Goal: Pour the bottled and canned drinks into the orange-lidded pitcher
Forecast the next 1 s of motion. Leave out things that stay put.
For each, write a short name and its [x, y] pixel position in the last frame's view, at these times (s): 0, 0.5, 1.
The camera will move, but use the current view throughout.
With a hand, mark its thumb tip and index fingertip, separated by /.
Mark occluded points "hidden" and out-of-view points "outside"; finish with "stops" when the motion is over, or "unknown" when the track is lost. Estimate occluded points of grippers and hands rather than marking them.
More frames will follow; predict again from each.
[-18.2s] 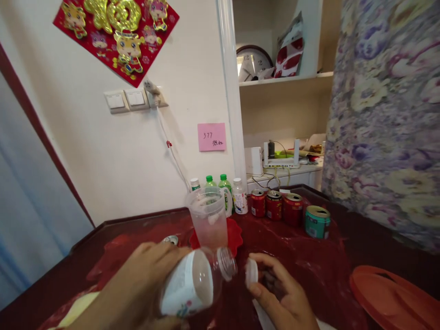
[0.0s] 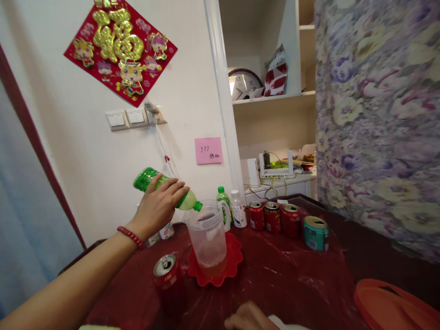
green plastic bottle: [165, 190] [159, 226] [208, 317]
left hand: [170, 197]/[187, 187] [178, 219]/[176, 202] outside/[215, 314]

